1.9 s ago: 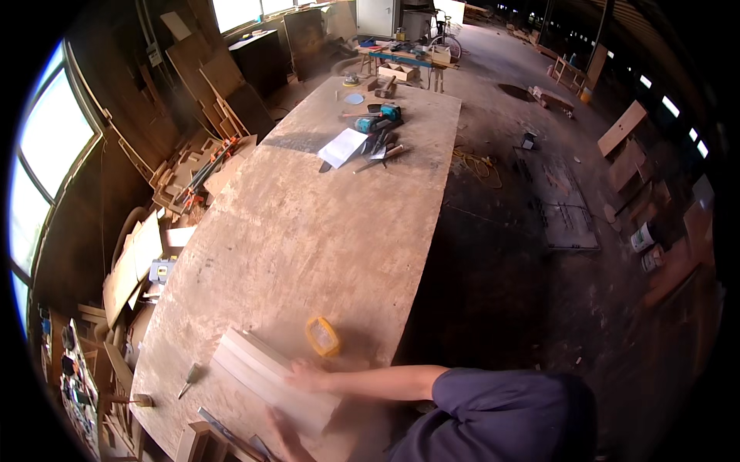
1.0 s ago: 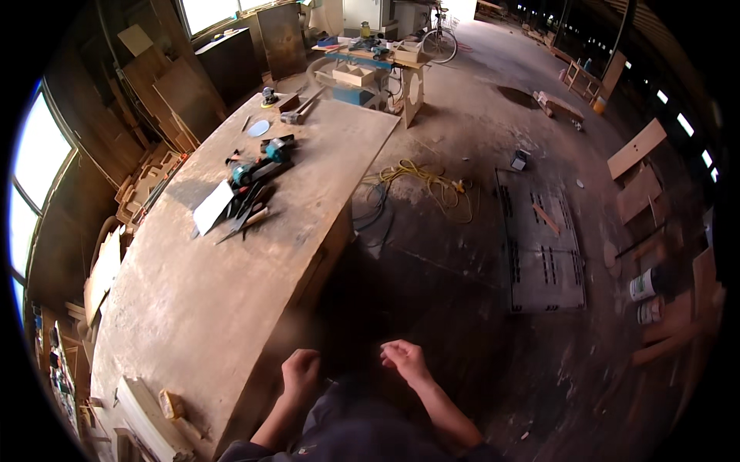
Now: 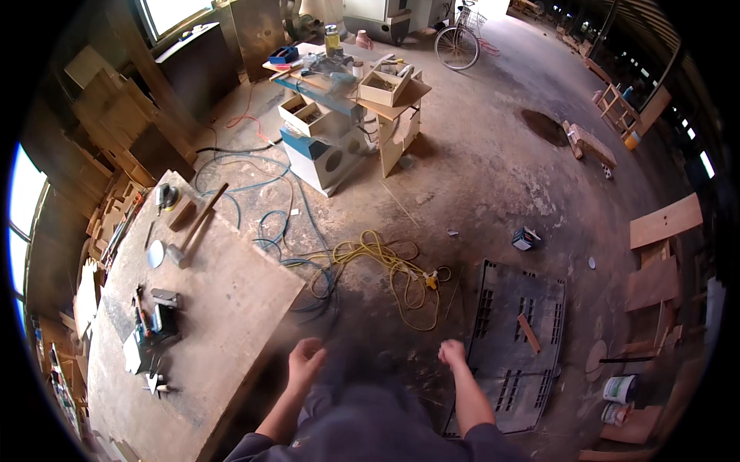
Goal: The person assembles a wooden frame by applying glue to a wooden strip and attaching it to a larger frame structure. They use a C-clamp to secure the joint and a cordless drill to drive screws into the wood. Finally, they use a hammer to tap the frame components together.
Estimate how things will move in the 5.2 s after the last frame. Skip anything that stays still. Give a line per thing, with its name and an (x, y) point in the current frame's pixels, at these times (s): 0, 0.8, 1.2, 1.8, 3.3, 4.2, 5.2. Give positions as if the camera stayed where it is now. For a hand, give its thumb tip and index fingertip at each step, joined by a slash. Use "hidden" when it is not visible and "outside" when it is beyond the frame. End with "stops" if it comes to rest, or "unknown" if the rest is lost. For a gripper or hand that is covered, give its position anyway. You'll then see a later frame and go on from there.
wooden two-compartment screw box: (385, 83) (385, 83) (385, 83) (387, 89) (382, 103) (373, 213) outside
small white scoop: hidden (402, 61) (401, 68) (399, 49) (371, 63) hidden hidden
left hand: (324, 351)/(320, 343) (341, 163)/(336, 166) (375, 115)/(362, 134) (383, 117)/(364, 119) (376, 135)/(370, 137) (426, 244)/(416, 251) outside
right hand: (443, 344)/(441, 349) (428, 103)/(429, 95) (408, 75)/(408, 74) (408, 53)/(407, 53) (402, 58)/(399, 50) (351, 172)/(336, 179) outside

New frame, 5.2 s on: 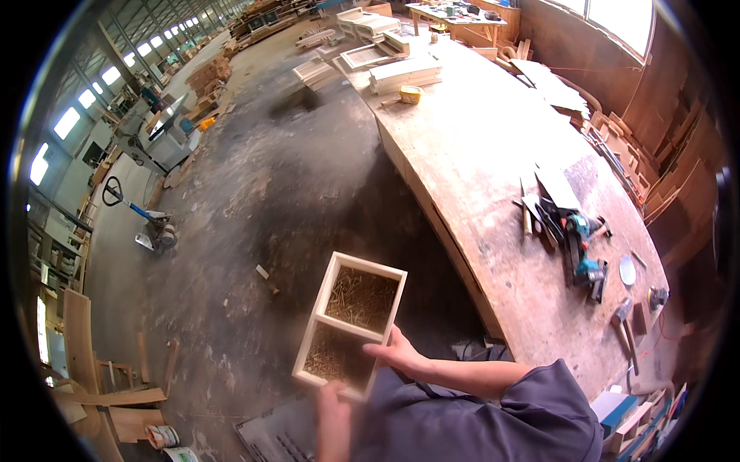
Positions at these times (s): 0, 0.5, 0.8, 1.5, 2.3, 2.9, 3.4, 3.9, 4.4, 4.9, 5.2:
wooden two-compartment screw box: (350, 326) (387, 162) (450, 140) (473, 121) stops
stack of wooden strips: (405, 74) (405, 74) (405, 74) (405, 74) (405, 74) (405, 74) (405, 74) (405, 74) (405, 74) (411, 80) (429, 94)
narrow hand saw with wooden handle: hidden hidden (399, 61) (399, 61) (399, 61) (481, 80) (491, 98) (485, 91) stops
putty knife with wooden handle: hidden hidden (380, 67) (380, 67) (388, 71) (453, 94) (476, 131) stops
green-handled screwdriver: hidden hidden (434, 57) (434, 57) (434, 57) (434, 57) (432, 50) (437, 27) stops
small yellow container: (410, 94) (410, 94) (410, 94) (410, 94) (410, 94) (410, 94) (410, 94) (413, 94) (438, 100) (446, 94) (446, 94)
left hand: (342, 385)/(337, 372) (350, 194)/(354, 190) (334, 168)/(336, 166) (356, 88)/(360, 83) (394, 63)/(393, 66) (427, 60)/(432, 58) (443, 66)/(443, 66) (435, 59)/(439, 57) (365, 68)/(365, 67) (401, 81)/(410, 84) (417, 92)/(428, 98)
right hand: (368, 347)/(375, 327) (402, 187)/(406, 188) (455, 157)/(456, 159) (485, 146)/(492, 149) (397, 69)/(402, 69) (457, 74)/(455, 78) (480, 108)/(486, 110) (398, 101)/(403, 94) (430, 108)/(434, 102) (397, 90)/(411, 96) (419, 103)/(434, 109)

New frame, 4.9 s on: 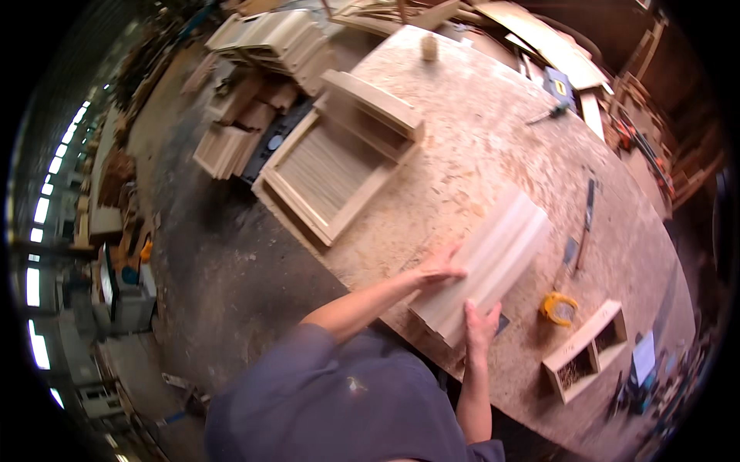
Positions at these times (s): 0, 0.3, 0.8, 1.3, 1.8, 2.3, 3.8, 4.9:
stack of wooden strips: (483, 263) (529, 297) (532, 303) (526, 304) stops
wooden strip: hidden hidden hidden hidden hidden hidden (526, 357) (345, 193)
wooden frame with panel: (338, 156) (338, 156) (340, 155) (348, 174) (377, 227) (390, 235) (414, 211) (414, 211)
green-handled screwdriver: (550, 113) (550, 113) (550, 113) (550, 113) (513, 138) (531, 185) stops
left hand: (467, 277)/(469, 246) (512, 307)/(513, 276) (391, 112)/(367, 119) (417, 164)/(405, 166) (401, 311)/(395, 281) (329, 297)/(344, 278) (500, 348)/(510, 329) (340, 211)/(346, 204)
right hand: (469, 304)/(492, 297) (518, 326)/(539, 321) (529, 331)/(555, 328) (513, 122)/(527, 120) (530, 182)/(537, 184) (432, 319)/(430, 290) (529, 381)/(501, 361) (442, 77)/(466, 59)

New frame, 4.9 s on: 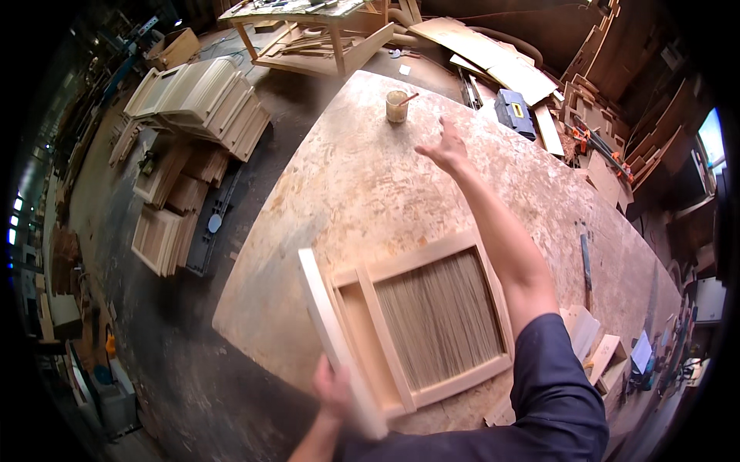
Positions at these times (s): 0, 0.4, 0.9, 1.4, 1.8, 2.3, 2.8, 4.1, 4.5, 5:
wooden strip: (339, 341) (332, 345) (368, 367) (437, 391) (442, 386) (455, 373) (487, 389) (499, 384) (498, 391) (490, 365)
small glue cup: (397, 107) (405, 114) (547, 322) (538, 338) stops
red-handled glue brush: (407, 99) (422, 105) (565, 357) (584, 357) (583, 351) (581, 349) (595, 377) (560, 457) (583, 445) outside
left hand: (343, 368)/(343, 352) (348, 385)/(337, 366) (367, 388)/(369, 369) (424, 389)/(443, 390) (436, 384)/(456, 367) (456, 381)/(454, 360) (482, 391)/(495, 381) (500, 372)/(512, 365) (502, 378)/(515, 375) (491, 348)/(507, 348)
right hand: (418, 148)/(444, 118) (401, 121)/(418, 105) (536, 326)/(555, 309) (562, 332)/(560, 330) (565, 330)/(562, 334) (566, 331)/(563, 334) (583, 350)/(577, 349) (529, 432)/(536, 430) (558, 407)/(556, 405) (529, 452)/(530, 451)

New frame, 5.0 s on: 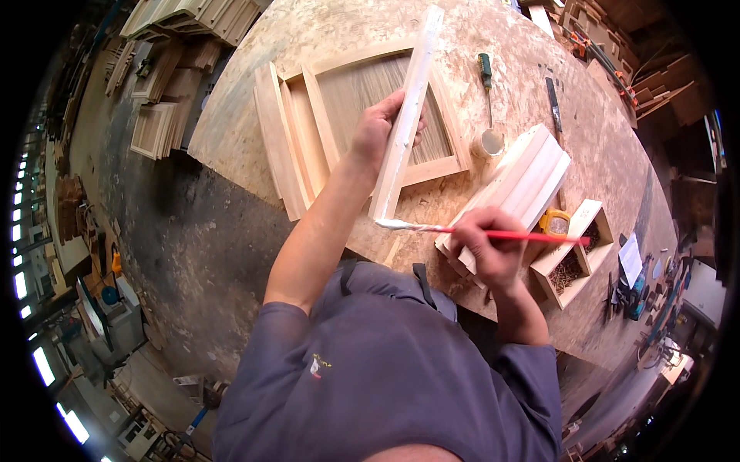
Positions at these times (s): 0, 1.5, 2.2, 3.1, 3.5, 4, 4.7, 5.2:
wooden strip: (406, 115) (421, 164) (408, 133) (408, 161) (340, 157) (361, 146) (310, 125) (303, 135)
red-handled glue brush: (486, 232) (592, 111) (470, 266) (574, 103) (518, 125) (504, 106) stops
left hand: (400, 90)/(423, 98) (405, 161)/(425, 173) (401, 116)/(420, 123) (391, 156)/(413, 162) (328, 155)/(360, 136) (347, 152)/(369, 138) (279, 62)/(285, 57) (282, 65)/(288, 63)
right hand: (461, 232)/(463, 234) (560, 89)/(558, 97) (430, 240)/(443, 233) (544, 84)/(540, 92) (506, 140)/(514, 145) (373, 209)/(361, 198) (318, 181)/(334, 159) (309, 182)/(324, 160)

